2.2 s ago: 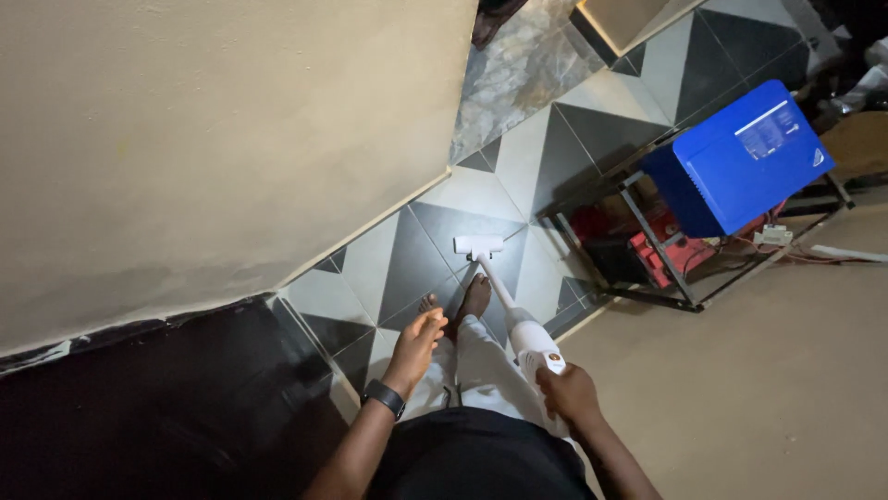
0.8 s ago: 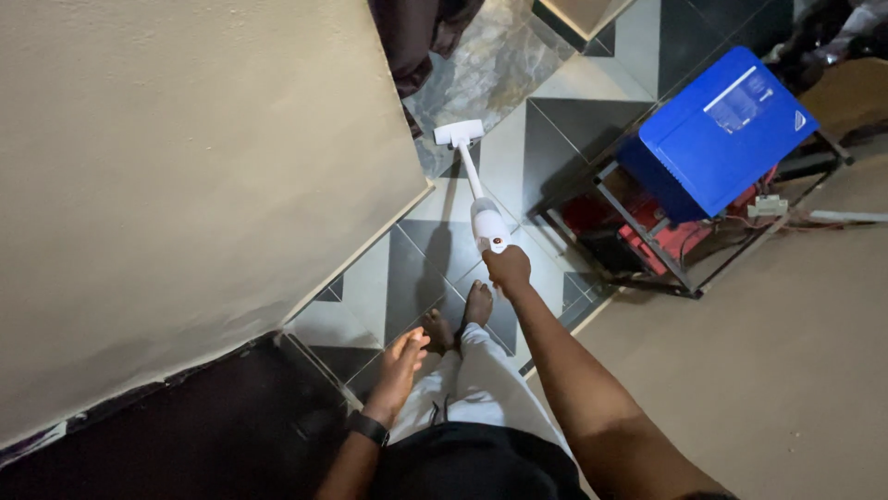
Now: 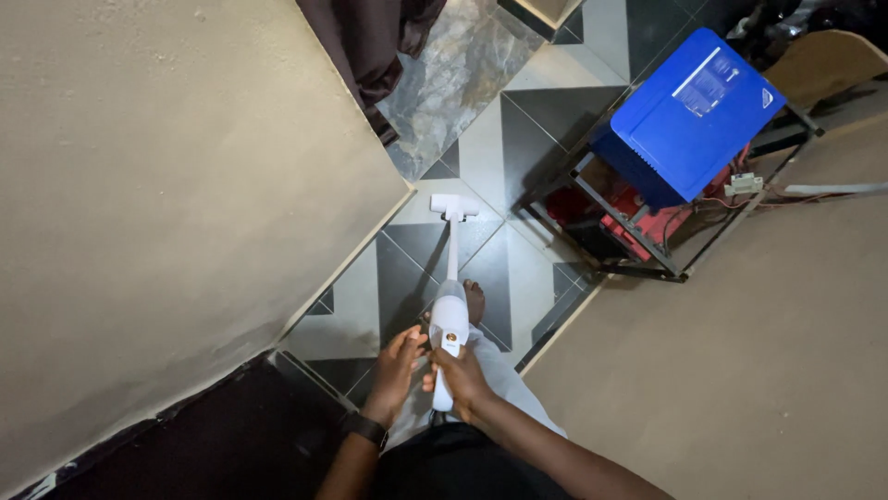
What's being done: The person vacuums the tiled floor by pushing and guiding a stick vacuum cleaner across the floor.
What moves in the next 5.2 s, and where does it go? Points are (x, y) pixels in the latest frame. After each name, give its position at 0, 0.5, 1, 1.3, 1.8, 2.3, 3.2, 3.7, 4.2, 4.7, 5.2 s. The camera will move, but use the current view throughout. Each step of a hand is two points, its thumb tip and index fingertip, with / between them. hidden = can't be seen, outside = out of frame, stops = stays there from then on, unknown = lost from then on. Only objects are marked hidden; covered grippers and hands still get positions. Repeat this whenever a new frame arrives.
white stick vacuum cleaner: (451, 292) (455, 231) (476, 167) (462, 179) (421, 227) (453, 171) (535, 47) (533, 101) (543, 77) outside outside
left hand: (412, 335)/(418, 328) (414, 303)/(416, 298) (417, 271)/(420, 268) (389, 249)/(396, 247) (367, 234)/(377, 234) (393, 203)/(401, 204) (446, 147)/(447, 155) (485, 125)/(482, 136) (525, 94)/(522, 106) outside/(549, 24) outside/(535, 13)
right hand: (433, 353)/(428, 354) (429, 283)/(431, 289) (452, 212)/(454, 216) (441, 230)/(445, 233) (385, 269)/(388, 276) (419, 209)/(418, 213) (500, 80)/(502, 87) (504, 146)/(502, 156) (515, 113)/(508, 125) (522, 53)/(520, 68) (535, 20)/(530, 32)

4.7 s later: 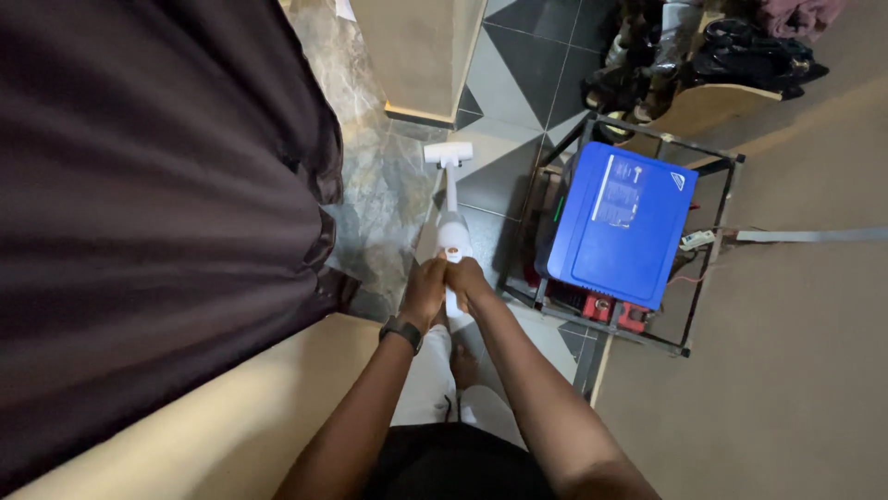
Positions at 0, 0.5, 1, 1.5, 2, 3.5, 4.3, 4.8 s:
white stick vacuum cleaner: (452, 222) (449, 218) (440, 204) (430, 194) (442, 220) (486, 61) (463, 79) (481, 19)
left hand: (441, 260)/(453, 270) (432, 249)/(435, 267) (413, 234)/(420, 246) (397, 227)/(408, 234) (405, 233)/(409, 239) (430, 130)/(431, 143) (411, 91)/(416, 109) (429, 52)/(429, 74)
right hand: (440, 270)/(444, 277) (438, 275)/(439, 280) (441, 267)/(445, 275) (428, 253)/(430, 261) (421, 273)/(423, 281) (460, 106)/(461, 115) (438, 124)/(438, 133) (453, 60)/(489, 46)

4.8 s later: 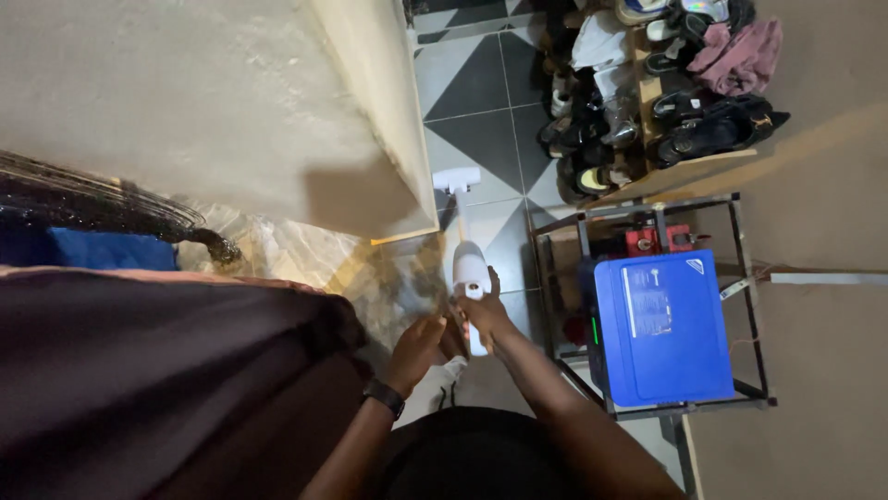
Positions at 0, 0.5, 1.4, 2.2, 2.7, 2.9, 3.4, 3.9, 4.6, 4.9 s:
white stick vacuum cleaner: (468, 254) (468, 167) (464, 72) (491, 182) (480, 155) (482, 124) (480, 62) (497, 108) (487, 160) (468, 124)
left hand: (441, 324)/(443, 326) (452, 279)/(455, 270) (471, 227)/(472, 218) (459, 220)/(451, 214) (461, 211)/(453, 204) (464, 211)/(458, 204) (458, 212)/(460, 204) (463, 212)/(465, 212) (476, 195)/(471, 191) (457, 158)/(449, 149)
right hand: (459, 302)/(488, 279) (455, 212)/(458, 214) (454, 114)/(456, 121) (472, 237)/(472, 249) (467, 209)/(471, 214) (469, 171)/(466, 181) (468, 101)/(470, 108) (497, 158)/(505, 176) (483, 212)/(483, 224) (456, 173)/(457, 185)

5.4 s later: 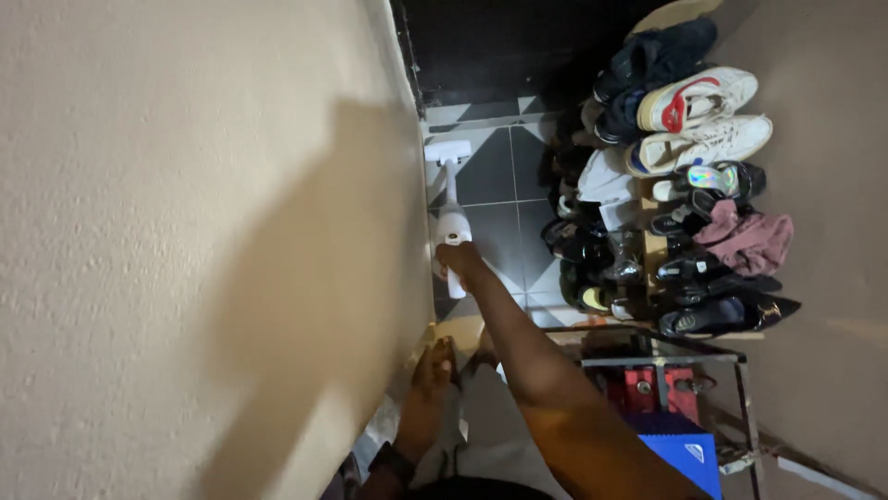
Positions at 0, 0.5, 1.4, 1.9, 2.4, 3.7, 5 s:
white stick vacuum cleaner: (452, 214) (467, 228) (500, 259) (532, 189) (537, 258) (541, 282) (538, 300)
left hand: (445, 364)/(437, 338) (442, 351)/(435, 325) (456, 338)/(453, 323) (460, 332)/(456, 316) (474, 329)/(470, 313) (482, 362)/(470, 337) (440, 410)/(434, 372)
right hand: (439, 253)/(441, 256) (457, 279)/(458, 289) (479, 308)/(479, 315) (514, 226)/(518, 231) (528, 313)/(525, 321) (521, 325)/(520, 330) (510, 331)/(512, 339)

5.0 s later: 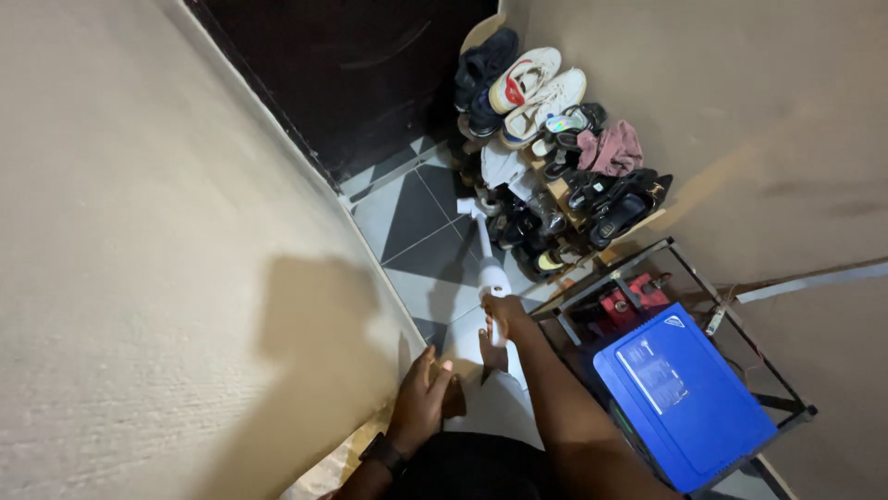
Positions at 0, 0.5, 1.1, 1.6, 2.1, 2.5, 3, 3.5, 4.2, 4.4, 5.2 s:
white stick vacuum cleaner: (490, 265) (495, 331) (499, 329) (506, 356) (499, 445) (494, 456) (488, 395) (510, 492) (469, 407) (464, 408) (498, 470)
left hand: (446, 368)/(430, 348) (449, 370)/(434, 348) (448, 376)/(431, 356) (453, 393)/(438, 371) (513, 461)/(513, 471) (520, 490)/(514, 499) (507, 422)/(498, 430) outside (484, 424)/(483, 433) (479, 430)/(469, 434) outside/(508, 491)
right hand: (482, 301)/(487, 307) (489, 367)/(490, 378) (483, 371)/(486, 381) (487, 402)/(490, 408) outside outside (481, 457)/(480, 465) outside (476, 473)/(484, 480) (465, 475)/(475, 485) outside

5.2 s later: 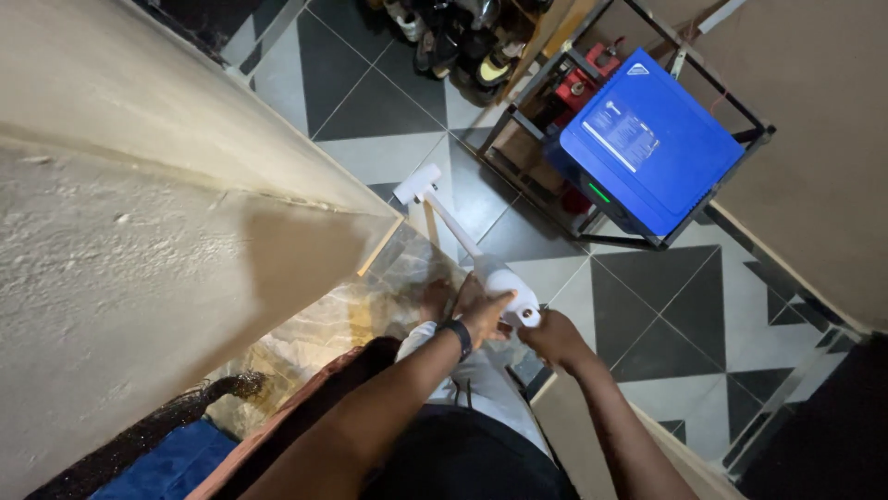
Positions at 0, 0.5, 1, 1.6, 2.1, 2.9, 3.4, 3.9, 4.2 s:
white stick vacuum cleaner: (490, 269) (453, 245) (504, 322) (477, 235) (479, 245) (505, 291) (507, 309) (510, 291) (505, 271)
left hand: (511, 294)/(504, 288) (467, 267)/(460, 277) (521, 356)/(513, 359) (478, 258)/(470, 256) (474, 275)/(476, 263) (508, 323)/(500, 312) (508, 342)/(498, 315) (507, 325)/(499, 296) (501, 298)/(501, 290)
right hand: (522, 332)/(524, 336) (458, 305)/(463, 315) (517, 398)/(518, 405) (467, 279)/(475, 303) (462, 300)/(474, 316) (497, 352)/(490, 363) (492, 378)/(489, 386) (490, 355)/(486, 362) (479, 327)/(476, 333)

